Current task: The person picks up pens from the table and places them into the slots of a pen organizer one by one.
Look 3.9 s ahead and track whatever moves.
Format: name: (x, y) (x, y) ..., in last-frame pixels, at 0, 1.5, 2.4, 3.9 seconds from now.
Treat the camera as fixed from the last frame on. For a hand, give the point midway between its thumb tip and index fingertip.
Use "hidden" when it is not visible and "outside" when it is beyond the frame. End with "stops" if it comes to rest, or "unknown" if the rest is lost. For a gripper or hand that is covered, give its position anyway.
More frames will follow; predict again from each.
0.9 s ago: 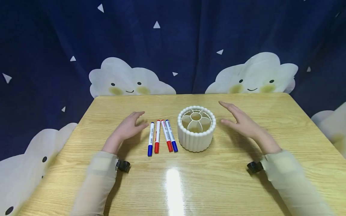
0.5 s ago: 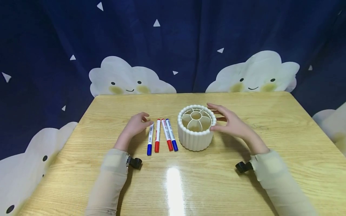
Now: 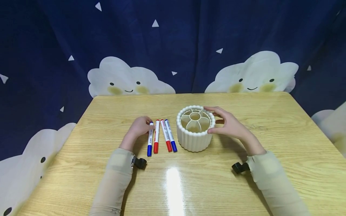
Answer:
white marker with blue cap: (150, 139) (154, 116) (166, 94) (192, 102)
left hand: (155, 124) (152, 99) (161, 76) (192, 90)

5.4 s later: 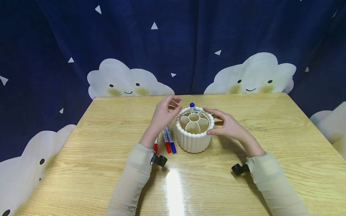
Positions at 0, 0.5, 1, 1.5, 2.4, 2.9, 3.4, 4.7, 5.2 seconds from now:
white marker with red cap: (156, 144) (156, 144) (156, 144) (155, 138) (153, 125) (157, 110) (167, 95) (182, 107) (184, 111)
left hand: (182, 104) (162, 110) (159, 122) (159, 124) (154, 109) (154, 93) (161, 81) (183, 101) (188, 108)

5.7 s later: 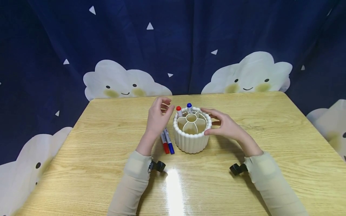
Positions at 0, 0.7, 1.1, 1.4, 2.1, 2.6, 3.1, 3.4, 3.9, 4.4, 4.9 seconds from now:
white marker with red cap: (164, 141) (164, 141) (164, 141) (162, 138) (161, 135) (160, 130) (158, 123) (158, 119) (160, 110) (163, 105) (172, 111)
left hand: (173, 104) (162, 113) (162, 120) (163, 124) (163, 120) (160, 115) (157, 107) (157, 102) (155, 93) (156, 89) (166, 97)

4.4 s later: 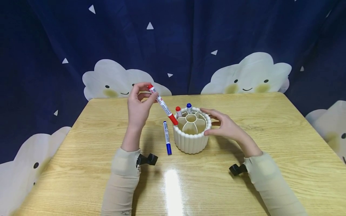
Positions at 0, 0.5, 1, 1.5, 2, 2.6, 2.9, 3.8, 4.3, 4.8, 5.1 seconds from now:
white marker with red cap: (163, 105) (172, 111) (174, 115) (176, 118) stops
white marker with blue cap: (167, 138) (167, 138) (167, 138) (167, 138) (167, 138) (167, 138) (167, 138) (166, 138) (166, 135) (164, 127) (165, 123)
left hand: (156, 89) (166, 97) (169, 102) (176, 110) (179, 115) (171, 114) (168, 117) (169, 124) (169, 120) (165, 111) (165, 107)

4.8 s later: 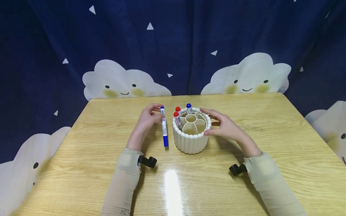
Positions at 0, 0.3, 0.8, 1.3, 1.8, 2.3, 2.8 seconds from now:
white marker with blue cap: (164, 127) (165, 123) (166, 119) (172, 112) (182, 111) (186, 118) (188, 124)
left hand: (165, 111) (165, 107) (165, 102) (170, 93) (178, 93) (182, 106) (189, 119)

